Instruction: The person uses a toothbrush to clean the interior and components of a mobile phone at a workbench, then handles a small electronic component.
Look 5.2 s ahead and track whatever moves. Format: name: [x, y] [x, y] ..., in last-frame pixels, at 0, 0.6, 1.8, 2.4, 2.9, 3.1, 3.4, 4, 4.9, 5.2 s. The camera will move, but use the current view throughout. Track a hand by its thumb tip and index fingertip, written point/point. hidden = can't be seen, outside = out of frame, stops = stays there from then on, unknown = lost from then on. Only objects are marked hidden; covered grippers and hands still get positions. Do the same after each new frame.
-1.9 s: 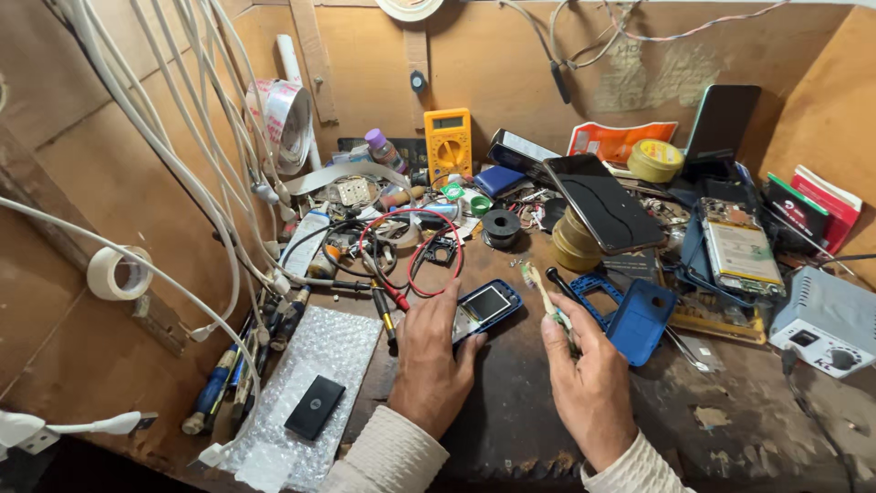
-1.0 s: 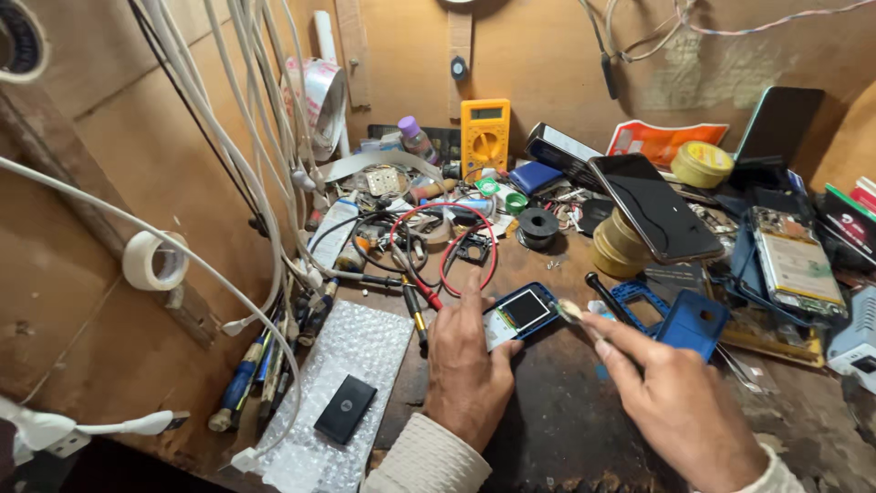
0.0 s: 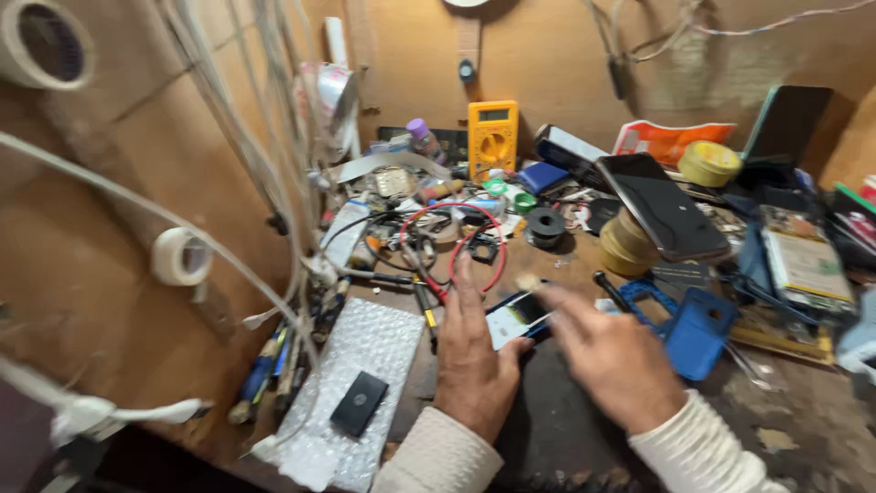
green and white toothbrush: [550, 307] [559, 307] [555, 312] [558, 317] [561, 317] [564, 320] [572, 313] [529, 338] [529, 337] [567, 308]
left hand: [523, 343]/[461, 257] [526, 339]/[464, 265] [536, 355]/[491, 281] [532, 356]/[493, 284] [526, 351]/[495, 284] [521, 352]/[489, 283] [519, 349]/[469, 280] [512, 355]/[450, 267] [517, 350]/[450, 273] [520, 352]/[452, 276]
right hand: [548, 313]/[536, 284] [560, 319]/[557, 279] [556, 325]/[550, 285] [552, 327]/[549, 288] [557, 329]/[556, 290] [560, 327]/[558, 289] [570, 320]/[567, 284] [531, 356]/[509, 306] [526, 347]/[514, 311] [564, 308]/[559, 282]

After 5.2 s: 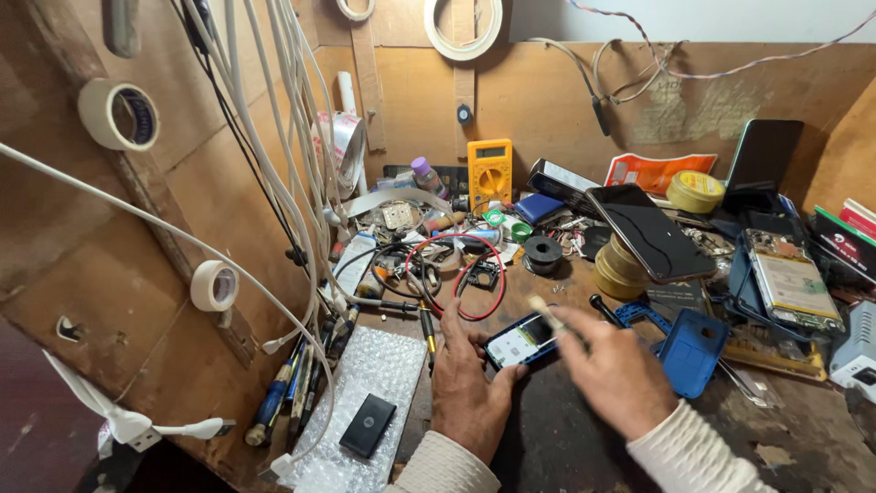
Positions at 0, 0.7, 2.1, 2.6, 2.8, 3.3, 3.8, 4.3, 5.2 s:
green and white toothbrush: [561, 329] [593, 323] [559, 392] [576, 386] [576, 387] [598, 375] [621, 361] [605, 340] [610, 344]
left hand: [518, 372]/[452, 301] [517, 373]/[462, 308] [512, 372]/[471, 310] [509, 372]/[468, 311] [510, 373]/[470, 312] [522, 372]/[478, 313] stops
right hand: [558, 329]/[553, 305] [593, 330]/[589, 307] [560, 412]/[552, 370] [579, 403]/[570, 365] [576, 401]/[568, 357] [594, 385]/[585, 345] [619, 376]/[619, 345] [596, 346]/[600, 319] [605, 348]/[605, 329]

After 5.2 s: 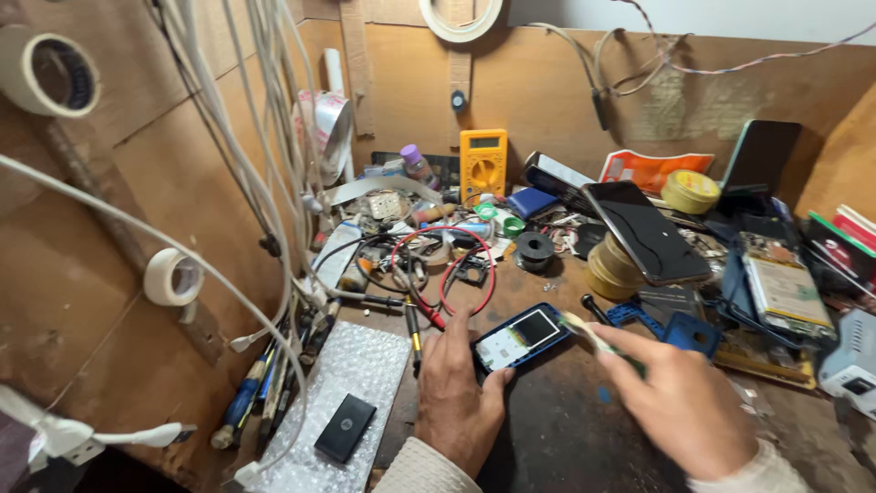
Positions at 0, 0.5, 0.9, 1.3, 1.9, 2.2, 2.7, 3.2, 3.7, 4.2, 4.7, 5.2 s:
green and white toothbrush: [604, 348] [616, 335] [533, 352] [535, 358] [541, 387] [540, 392] [565, 395] [592, 390] [587, 387] [570, 387] [578, 378] [585, 367]
left hand: [502, 372]/[467, 308] [503, 372]/[461, 305] [502, 370]/[442, 293] [499, 372]/[433, 284] [506, 378]/[445, 290] [506, 378]/[452, 294] [509, 377]/[453, 296] [511, 376]/[458, 299] [514, 369]/[471, 298] stops
right hand: [599, 352]/[599, 332] [602, 338]/[608, 315] [523, 358]/[513, 321] [532, 372]/[517, 341] [535, 399]/[518, 355] [534, 408]/[517, 368] [559, 407]/[545, 361] [583, 393]/[581, 357] [583, 398]/[578, 369] [565, 397]/[566, 359] [576, 384]/[570, 351] [578, 371]/[572, 338]

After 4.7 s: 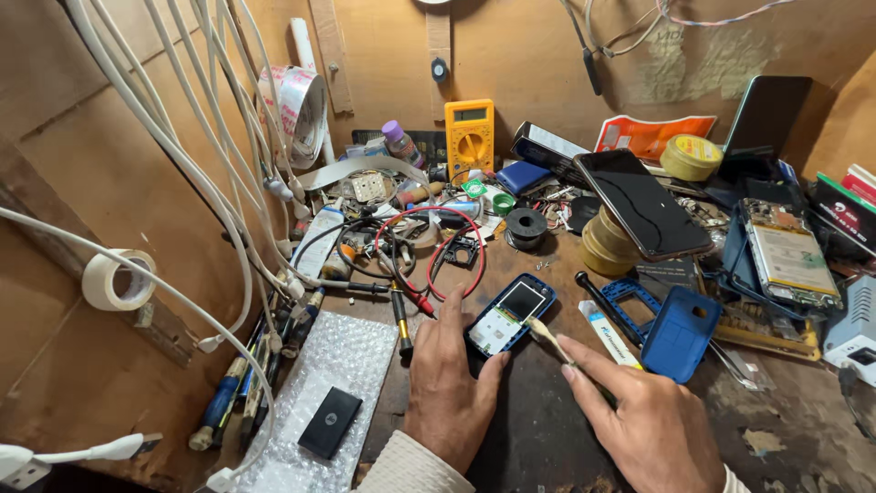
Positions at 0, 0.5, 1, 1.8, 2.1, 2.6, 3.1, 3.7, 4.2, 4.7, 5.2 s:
green and white toothbrush: [571, 363] [578, 352] [612, 326] [613, 326] [604, 326] [596, 297] stops
opened blue keypad phone: [509, 315] [510, 315] [510, 319] [533, 330] [538, 330] [538, 330] [535, 325] [535, 326] [535, 319] [537, 326] [537, 345]
left hand: [497, 358]/[454, 287] [499, 359]/[451, 289] [501, 363]/[456, 296] [545, 395]/[501, 352] [541, 393]/[499, 339] [550, 393]/[522, 325] [538, 383]/[530, 346] [537, 385]/[532, 348] [494, 327]/[488, 294] [484, 330]/[471, 289] [526, 371]/[517, 292]
right hand: [569, 370]/[562, 335] [570, 357]/[563, 322] [603, 336]/[606, 310] [619, 343]/[635, 322] [612, 350]/[628, 327] [579, 322]/[580, 298] [553, 277]/[547, 286] [555, 276]/[544, 287] [526, 320]/[560, 291] [527, 351]/[559, 320] [560, 371]/[572, 318]

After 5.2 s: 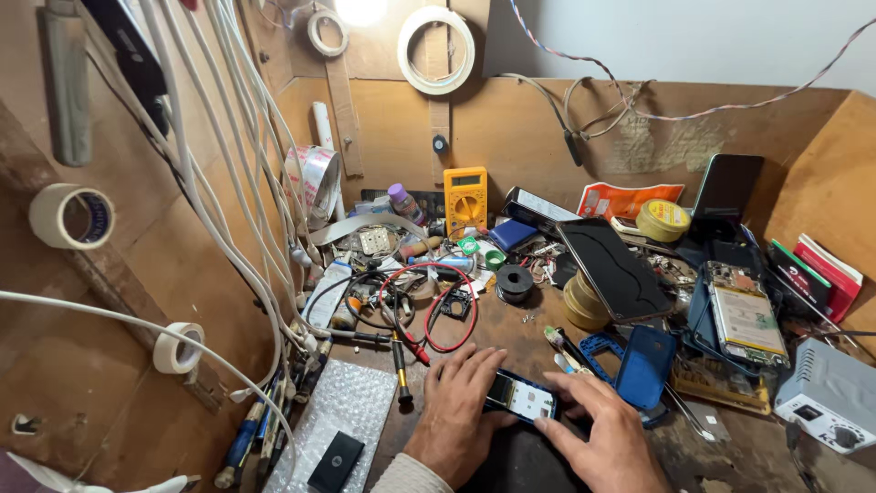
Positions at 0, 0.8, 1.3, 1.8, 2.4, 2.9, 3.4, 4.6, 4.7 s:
opened blue keypad phone: [516, 396] [507, 382] [504, 380] [504, 381] [508, 386] [497, 382] [503, 389] [526, 391] [526, 391]
left hand: [506, 420]/[498, 349] [531, 434]/[476, 328] [534, 433]/[468, 322] [533, 435]/[467, 323] [526, 421]/[491, 344] [522, 406]/[492, 358] [527, 413]/[497, 349] [657, 445]/[670, 395] [658, 446]/[668, 396]
right hand: [536, 420]/[548, 370] [554, 403]/[543, 385] [542, 389]/[530, 376] [543, 383]/[532, 370] [570, 392]/[561, 386] [580, 379]/[577, 371] [624, 402]/[624, 394] [729, 372]/[736, 365] [726, 377]/[736, 368]

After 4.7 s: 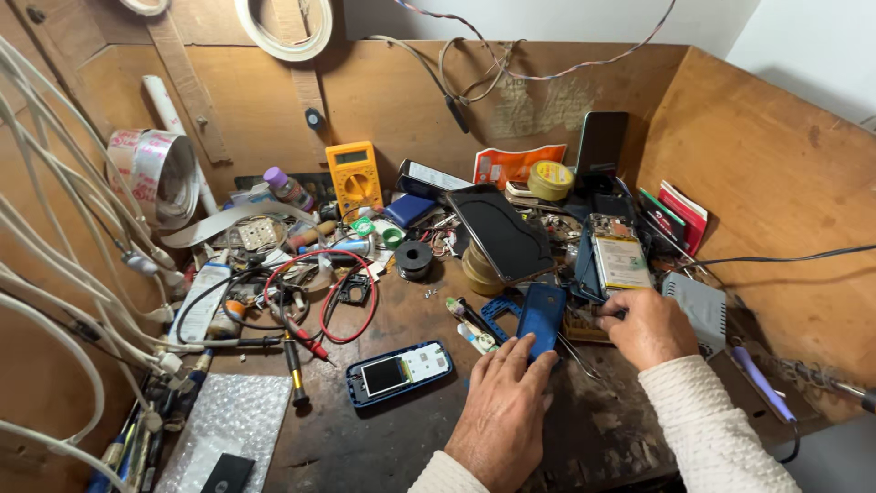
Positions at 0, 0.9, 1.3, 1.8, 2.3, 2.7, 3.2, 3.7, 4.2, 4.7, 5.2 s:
opened blue keypad phone: [400, 374] [400, 374] [400, 374] [400, 374] [400, 374] [400, 374] [400, 374] [400, 374] [382, 376] stops
small silvery component: hidden hidden hidden hidden hidden hidden [481, 342] [452, 336] stops
left hand: [542, 402]/[547, 352] [552, 409]/[549, 356] [553, 390]/[572, 340] [582, 361]/[583, 323] [582, 364]/[579, 324] [579, 323]/[563, 313] [471, 338]/[475, 342] [422, 339]/[420, 327] [414, 394]/[377, 332] [409, 393]/[367, 334] [411, 393]/[370, 337]
right hand: [601, 323]/[608, 312] [602, 323]/[605, 318] [610, 310]/[610, 303] [612, 318]/[607, 311] [613, 313]/[621, 310] [598, 327]/[590, 328] [493, 355]/[490, 350] [470, 327]/[466, 327] [465, 344]/[466, 339] [455, 343]/[457, 337] [454, 343]/[458, 338]

